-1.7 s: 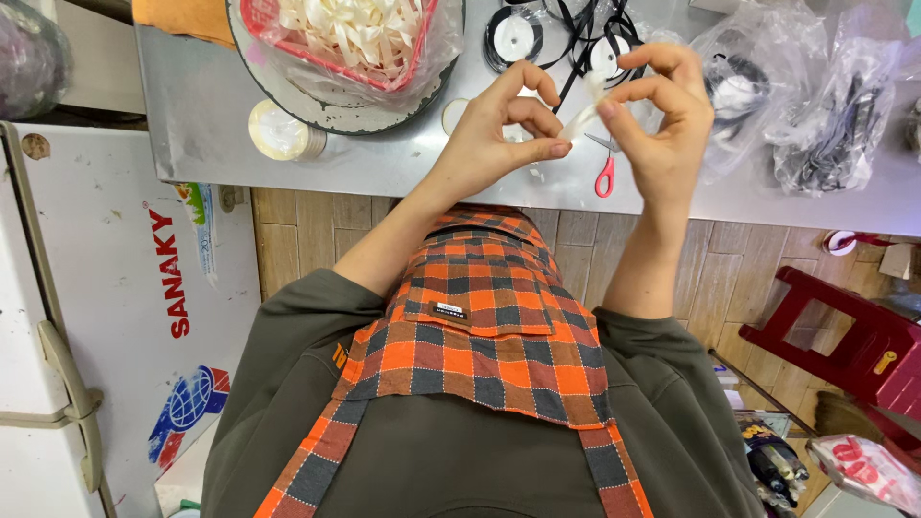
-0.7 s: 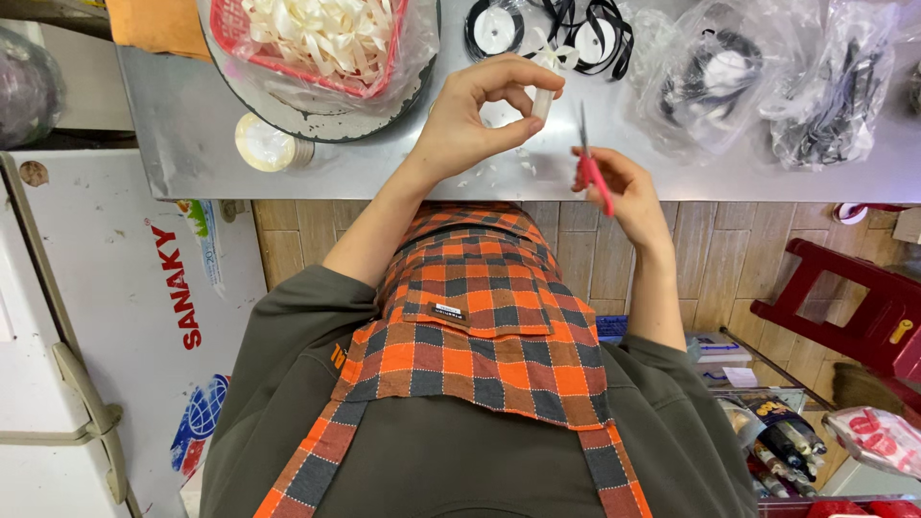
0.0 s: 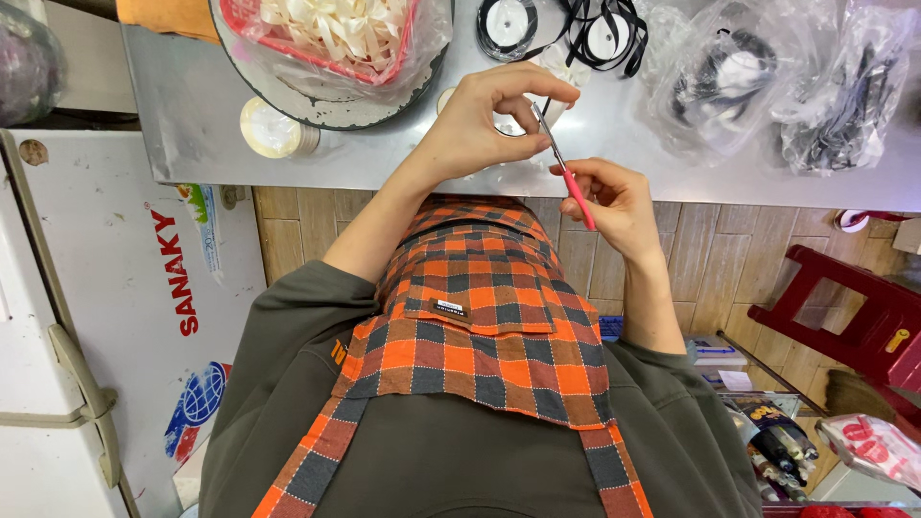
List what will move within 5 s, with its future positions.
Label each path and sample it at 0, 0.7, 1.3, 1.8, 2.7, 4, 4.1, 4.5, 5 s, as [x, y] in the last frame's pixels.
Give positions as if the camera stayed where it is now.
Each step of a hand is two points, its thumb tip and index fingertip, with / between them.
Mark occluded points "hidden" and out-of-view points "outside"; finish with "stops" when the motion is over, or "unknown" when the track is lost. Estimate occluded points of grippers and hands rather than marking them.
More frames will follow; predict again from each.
red-handled scissors: [566, 171] [604, 156] [597, 163] [574, 184] stops
cream ribbon bow: hidden hidden [576, 84] [554, 138] [602, 113] [598, 127] [593, 124] [584, 133] [591, 125]
left hand: [541, 144]/[568, 97] [361, 57]/outside [520, 93]/[533, 66] [544, 134]/[535, 132] [546, 110]/[534, 107] [573, 138]/[596, 122] [570, 138]/[591, 115] [563, 150]/[590, 125] [573, 143]/[579, 87]
right hand: [559, 211]/[558, 170] [611, 179]/[633, 156] [567, 85]/[566, 70] [600, 131]/[568, 121] [666, 119]/[642, 126] [595, 111]/[592, 117] [589, 118]/[589, 116] [588, 131]/[579, 118] [608, 123]/[596, 119]

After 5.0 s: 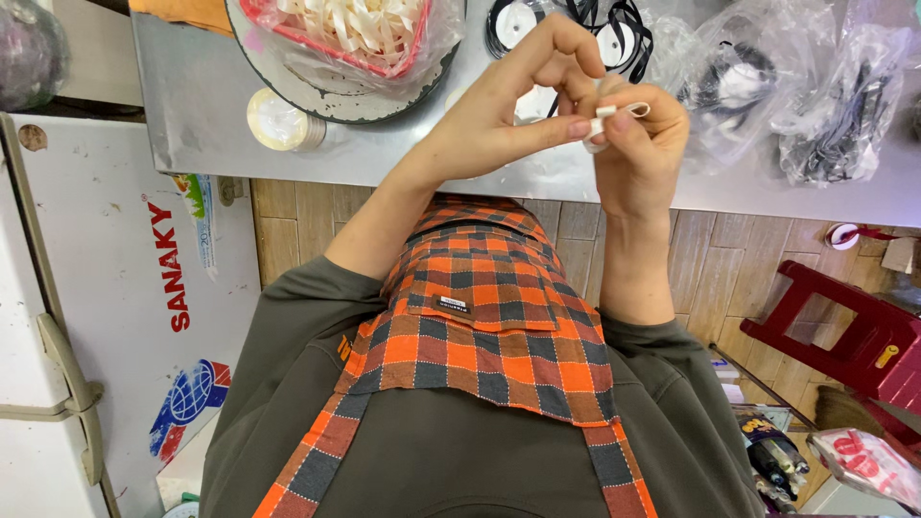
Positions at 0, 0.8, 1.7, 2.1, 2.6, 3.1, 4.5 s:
cream ribbon bow: [604, 119] [620, 130] [609, 114] [615, 110] [601, 130] [642, 128] [602, 124]
left hand: [589, 135]/[596, 80] [608, 130]/[620, 99] [592, 136]/[574, 47] [581, 130]/[570, 68] [591, 135]/[579, 59] [599, 164]/[592, 97] [574, 102]/[606, 80]
right hand: [621, 119]/[608, 115] [623, 123]/[651, 129] [683, 117]/[707, 102] [597, 115]/[609, 105] [586, 150]/[602, 127] [648, 142]/[643, 128] [595, 132]/[607, 131]

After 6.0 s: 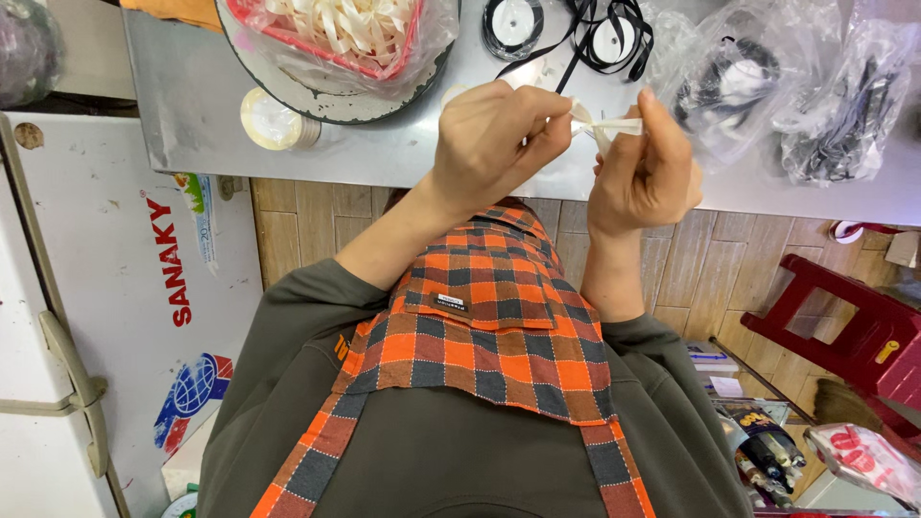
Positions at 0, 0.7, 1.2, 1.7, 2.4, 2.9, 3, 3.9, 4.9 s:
cream ribbon bow: [596, 127] [606, 121] [589, 117] [595, 122] [606, 113] [590, 128] [586, 128] [576, 76] [586, 76]
left hand: [568, 108]/[562, 102] [580, 128]/[584, 87] [559, 104]/[576, 87] [576, 103]/[583, 84] [578, 121]/[563, 67] [570, 114]/[567, 60] [571, 111]/[568, 60] [573, 134]/[559, 123] [568, 147]/[593, 96]
right hand: [641, 120]/[651, 95] [641, 100]/[658, 94] [612, 94]/[629, 79] [620, 99]/[635, 104] [629, 111]/[649, 146] [611, 154]/[609, 121] [591, 140]/[598, 125] [603, 179]/[628, 140] [601, 226]/[578, 165]

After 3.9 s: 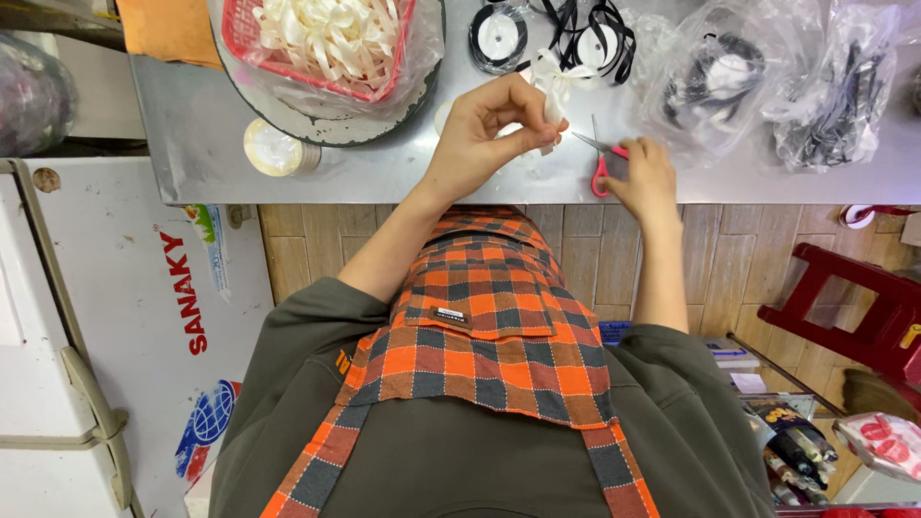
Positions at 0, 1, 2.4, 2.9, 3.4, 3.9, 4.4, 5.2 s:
red-handled scissors: [603, 155] [584, 175] [567, 176] [585, 159] [559, 164] [569, 173] stops
cream ribbon bow: [551, 81] [561, 81] [560, 92] [500, 41] hidden hidden hidden hidden
cream ribbon bow: hidden hidden hidden [498, 157] [498, 157] [497, 141] [527, 138] [661, 108]
left hand: [554, 135]/[540, 127] [550, 149]/[570, 98] [545, 162]/[568, 116] [492, 85]/[494, 65] [293, 43]/[276, 35] [474, 142]/[484, 125] [520, 121]/[505, 129] [542, 114]/[523, 122]
right hand: [596, 181]/[618, 141] [591, 223]/[566, 166] [578, 233]/[569, 187] [603, 187]/[613, 152] [591, 171]/[609, 143] [517, 152]/[528, 138] [535, 132]/[534, 128] [833, 104]/[772, 133]

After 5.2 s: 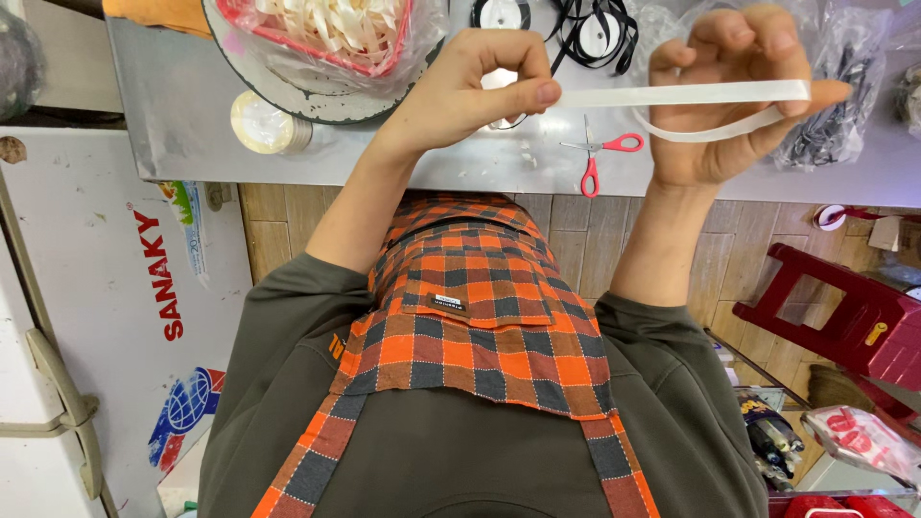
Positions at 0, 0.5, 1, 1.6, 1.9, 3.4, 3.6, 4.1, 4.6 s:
cream ribbon bow: [676, 95] [626, 98] [594, 91] [607, 79] [609, 89] [579, 121] [603, 115] [585, 94] [571, 87]
left hand: [556, 96]/[534, 104] [577, 96]/[566, 112] [568, 88]/[578, 88] [578, 102]/[595, 69] [586, 106]/[599, 85] [573, 108]/[568, 62] [586, 114]/[578, 65] [570, 81]/[568, 74] [594, 113]/[569, 29]
right hand: [844, 97]/[782, 125] [713, 97]/[669, 114] [654, 107]/[646, 102] [621, 93]/[631, 77] [628, 86]/[617, 81] [598, 131]/[604, 118] [600, 112]/[631, 111] [616, 107]/[635, 101] [641, 100]/[653, 96]

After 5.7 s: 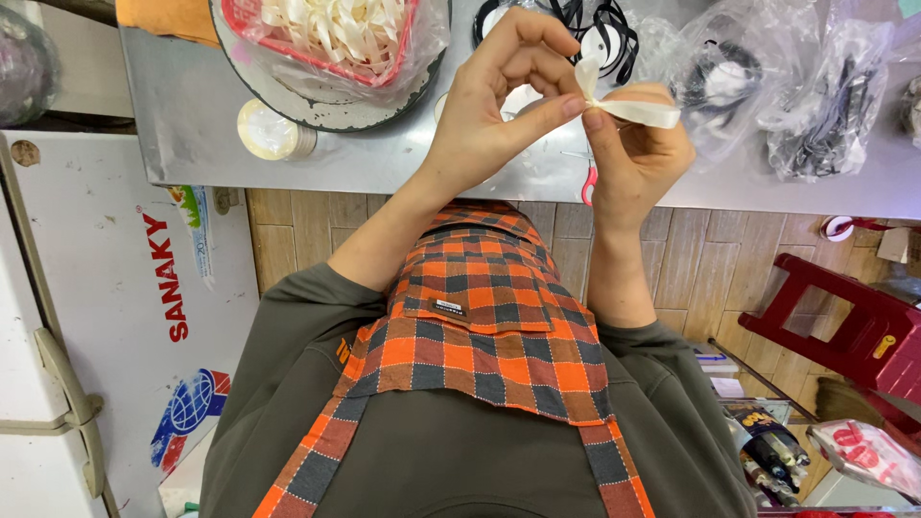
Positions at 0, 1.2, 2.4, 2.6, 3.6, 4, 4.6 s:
cream ribbon bow: [594, 104] [586, 106] [590, 113] [590, 123] [581, 123] [580, 117] [567, 126]
left hand: [579, 108]/[566, 51] [573, 94]/[572, 70] [566, 107]/[549, 83] [572, 133]/[551, 74] [561, 104]/[552, 92] [548, 101]/[534, 102] [557, 119]/[552, 83]
right hand: [593, 107]/[607, 103] [593, 124]/[618, 91] [619, 112]/[640, 123] [621, 106]/[647, 105] [602, 101]/[618, 79] [602, 115]/[620, 135] [578, 137]/[593, 116]

